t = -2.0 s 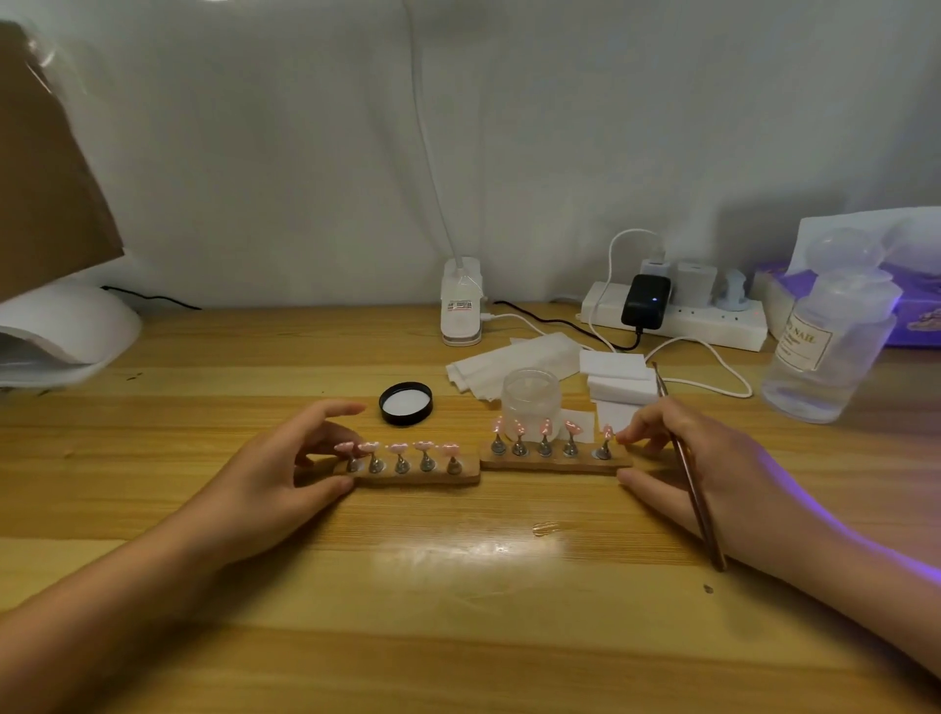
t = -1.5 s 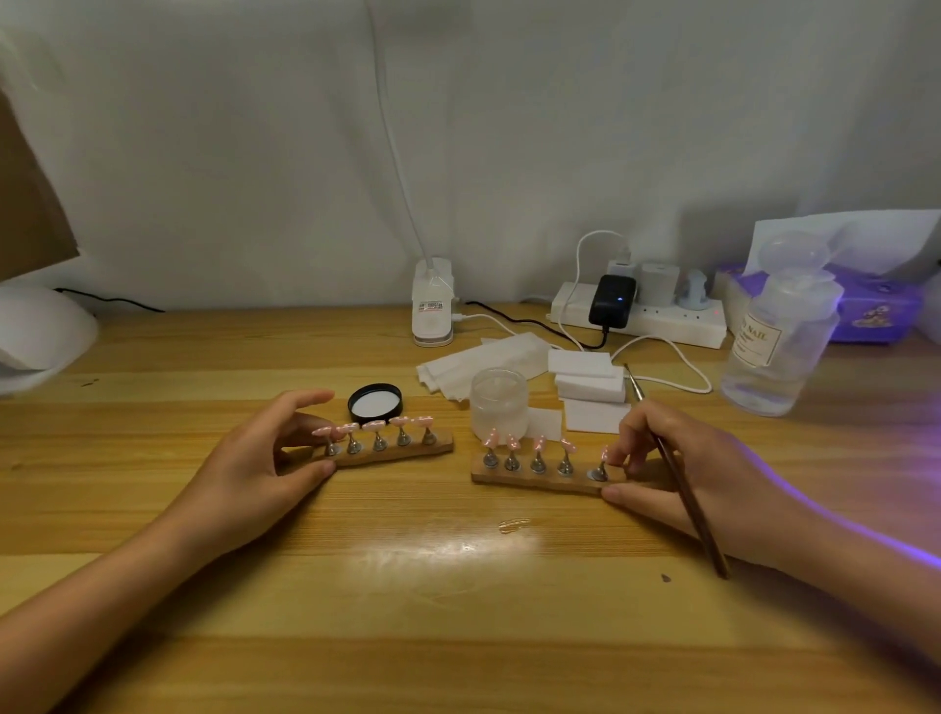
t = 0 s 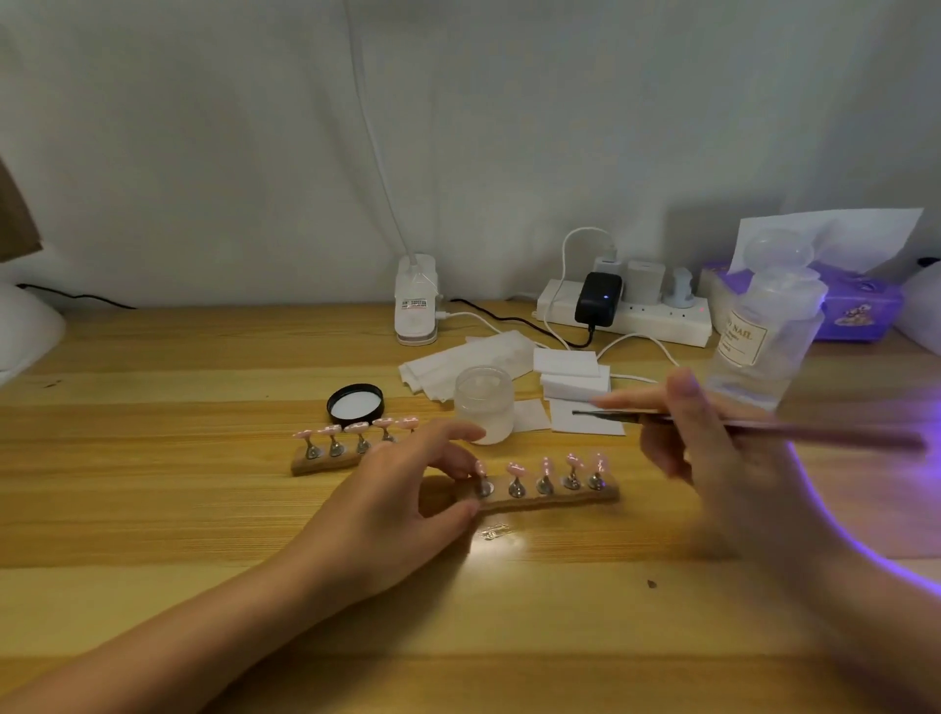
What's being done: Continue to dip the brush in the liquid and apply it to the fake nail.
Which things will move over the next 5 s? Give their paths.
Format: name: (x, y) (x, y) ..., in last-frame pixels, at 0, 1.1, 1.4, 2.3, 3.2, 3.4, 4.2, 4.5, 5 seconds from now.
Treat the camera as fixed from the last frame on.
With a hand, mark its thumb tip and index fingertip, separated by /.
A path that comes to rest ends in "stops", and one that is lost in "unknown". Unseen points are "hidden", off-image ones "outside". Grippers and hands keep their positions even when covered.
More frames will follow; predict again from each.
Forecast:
brown-handled nail brush: (753, 428) (508, 326) (515, 324) (633, 323) (656, 506) (645, 513) (667, 512) stops
wooden nail holder strip: (541, 493) (522, 474) (523, 475) (526, 476) (517, 480) stops
pink fake nail on metal stand: (482, 478) (475, 459) (474, 459) (479, 463) (486, 467) (488, 466) (485, 465) stops
left hand: (487, 504)/(504, 439) (487, 473)/(489, 463) (490, 474)/(492, 464) (484, 479)/(489, 474) (480, 479)/(501, 452) (479, 480)/(499, 455) (478, 478)/(507, 454) (479, 480)/(502, 455) (480, 476)/(497, 457)
right hand: (681, 365)/(589, 399) (463, 364)/(480, 355) (474, 366)/(486, 357) (581, 312)/(585, 307) (597, 435)/(541, 463) (570, 445)/(532, 467) (587, 431)/(542, 482) (584, 434)/(540, 483) (594, 432)/(549, 488)

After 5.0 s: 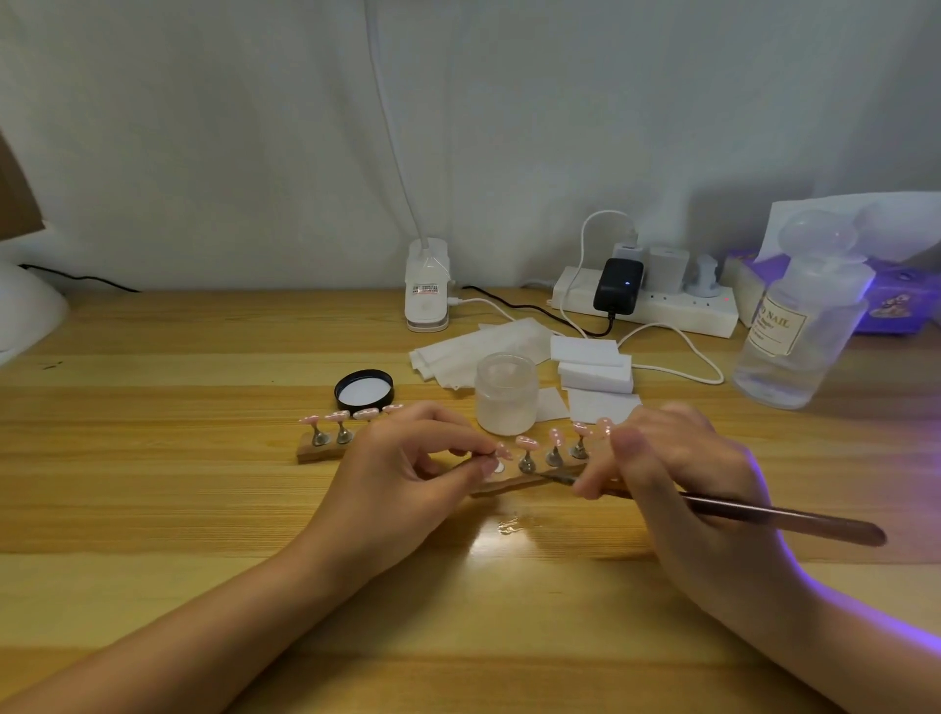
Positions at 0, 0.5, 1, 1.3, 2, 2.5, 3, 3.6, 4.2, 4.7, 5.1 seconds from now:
brown-handled nail brush: (709, 505) (676, 513) (683, 508) (683, 501) (672, 506) (670, 496) (698, 461) (685, 489) (697, 496) (685, 504) (680, 498)
right hand: (632, 418)/(576, 481) (599, 429)/(552, 459) (616, 424)/(555, 460) (621, 421)/(559, 456) (604, 427)/(548, 463) (606, 418)/(550, 457) (578, 438)/(606, 442) (572, 432)/(606, 454) (589, 430)/(615, 465) (574, 439)/(608, 472) (576, 436)/(607, 466)

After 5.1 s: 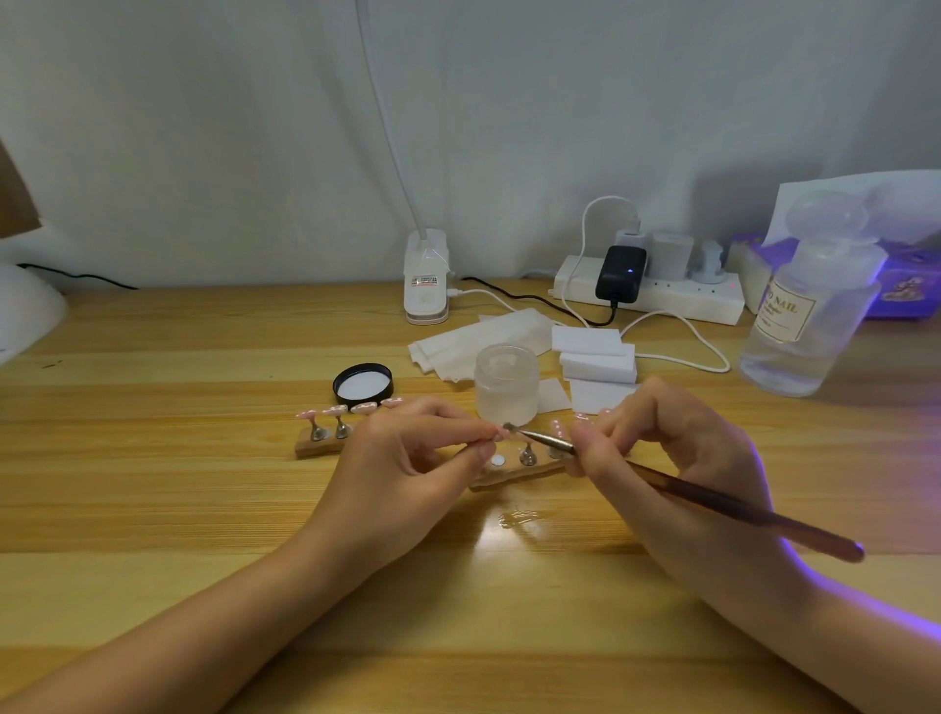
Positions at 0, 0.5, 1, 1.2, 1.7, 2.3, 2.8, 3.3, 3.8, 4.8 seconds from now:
brown-handled nail brush: (685, 490) (687, 487) (669, 487) (688, 488) (688, 492) (701, 488) (679, 501) (683, 482) (693, 467) (684, 472)
left hand: (494, 446)/(519, 428) (489, 445)/(518, 426) (490, 448)/(519, 429) (492, 448)/(521, 428) (490, 448)/(516, 430) (497, 446)/(512, 424) (502, 444)/(512, 424) (505, 447)/(515, 426) (495, 444)/(502, 422) (510, 464)/(490, 439)
right hand: (576, 428)/(609, 458) (574, 428)/(604, 456) (568, 433)/(595, 454) (576, 427)/(605, 454) (578, 436)/(609, 466) (583, 428)/(614, 462) (569, 436)/(598, 466) (581, 422)/(601, 449) (589, 402)/(608, 424) (592, 399)/(567, 429)

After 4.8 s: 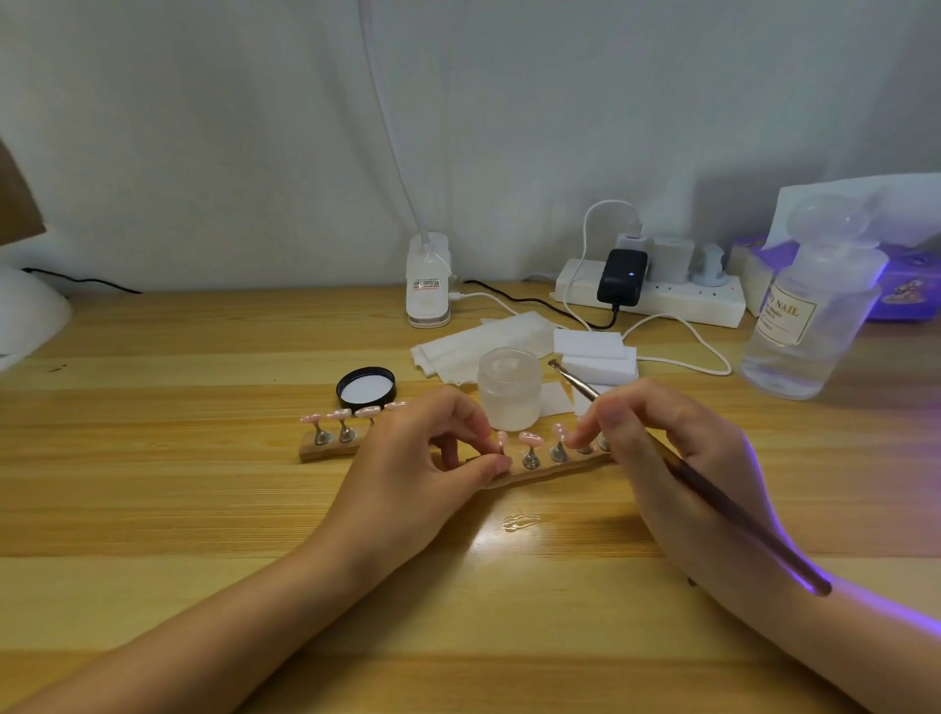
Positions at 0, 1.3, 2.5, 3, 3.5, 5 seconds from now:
brown-handled nail brush: (687, 476) (607, 471) (532, 299) (537, 300) (581, 272) (691, 480)
pink fake nail on metal stand: (531, 452) (533, 449) (468, 403) (471, 407) (481, 408) (503, 427)
left hand: (513, 467)/(494, 442) (523, 473)/(507, 418) (481, 419)/(491, 387) (481, 421)/(493, 389) (484, 425)/(497, 391) (507, 443)/(521, 419)
right hand: (596, 403)/(571, 433) (526, 454)/(533, 425) (461, 333)/(508, 335) (469, 322)/(510, 326) (512, 253)/(536, 289) (644, 393)/(567, 420)

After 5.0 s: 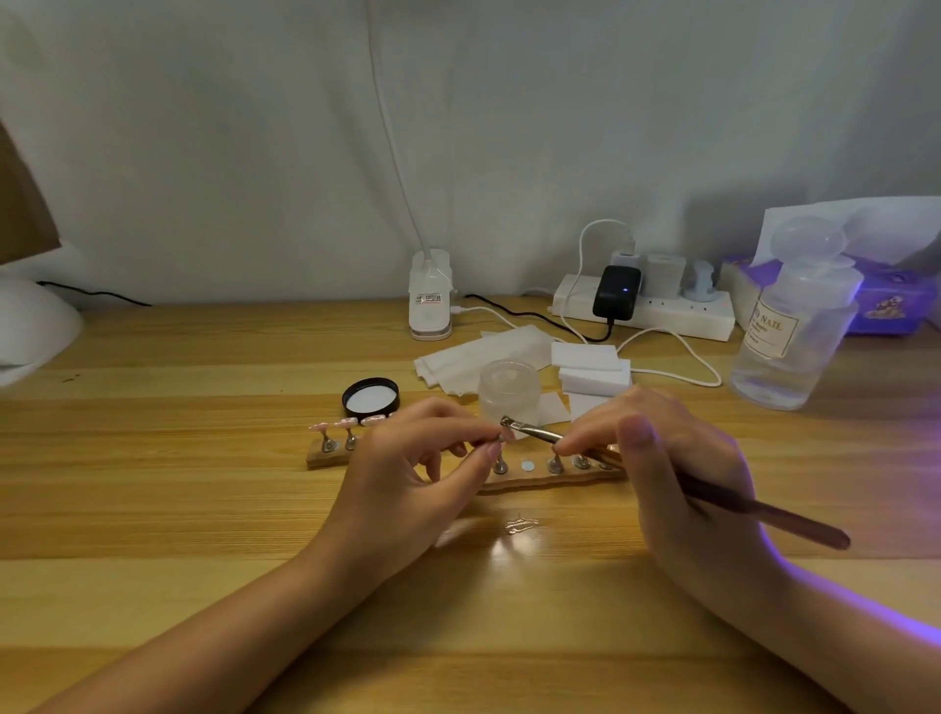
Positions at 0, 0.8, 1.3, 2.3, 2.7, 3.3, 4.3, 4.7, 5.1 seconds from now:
brown-handled nail brush: (676, 481) (685, 480) (712, 472) (663, 516) (665, 507) (680, 513) (664, 509) (658, 503) (688, 516)
right hand: (633, 401)/(563, 427) (643, 395)/(569, 430) (657, 397)/(598, 424) (610, 430)/(545, 470) (621, 422)/(554, 461) (641, 425)/(560, 463) (613, 420)/(546, 464) (611, 420)/(549, 468) (632, 422)/(563, 476)

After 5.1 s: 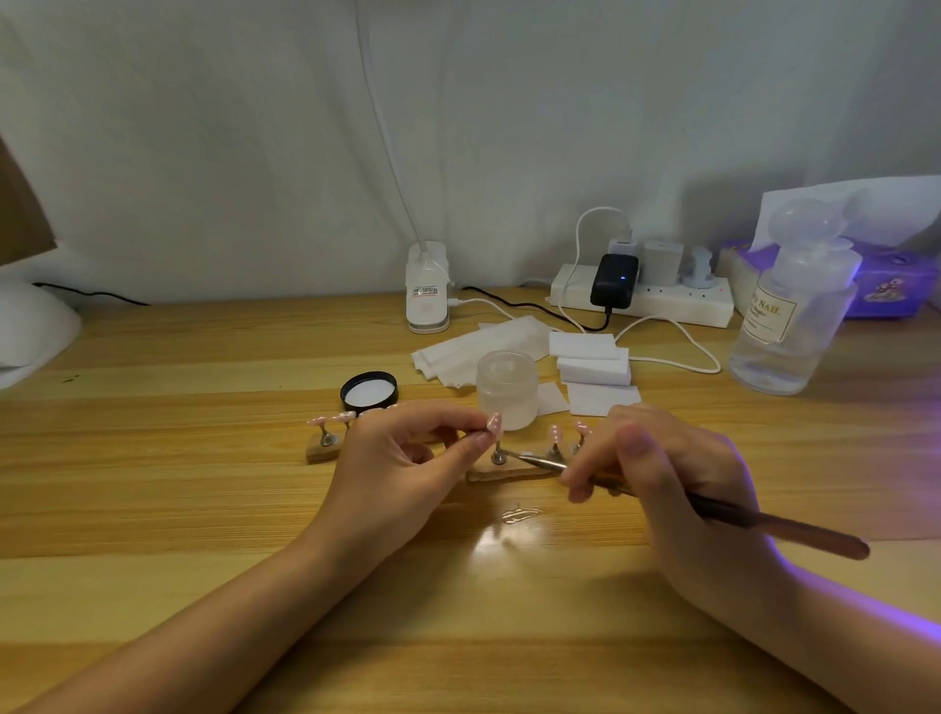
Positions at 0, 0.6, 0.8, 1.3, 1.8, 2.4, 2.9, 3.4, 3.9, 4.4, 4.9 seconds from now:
brown-handled nail brush: (684, 501) (647, 492) (652, 487) (645, 493) (686, 503) (678, 499) (657, 478) (685, 499) (667, 479) (656, 491) (677, 508)
left hand: (498, 436)/(510, 417) (480, 421)/(506, 403) (475, 422)/(510, 413) (476, 423)/(511, 417) (478, 427)/(511, 420) (474, 421)/(506, 410) (482, 419)/(510, 410) (477, 418)/(509, 408) (492, 429)/(504, 417) stops
right hand: (627, 408)/(559, 464) (561, 435)/(554, 425) (585, 418)/(546, 431) (587, 411)/(536, 441) (618, 407)/(562, 463) (613, 410)/(556, 463) (613, 396)/(548, 442) (636, 401)/(562, 457) (614, 401)/(561, 431) (609, 407)/(551, 446) (605, 410)/(554, 470)

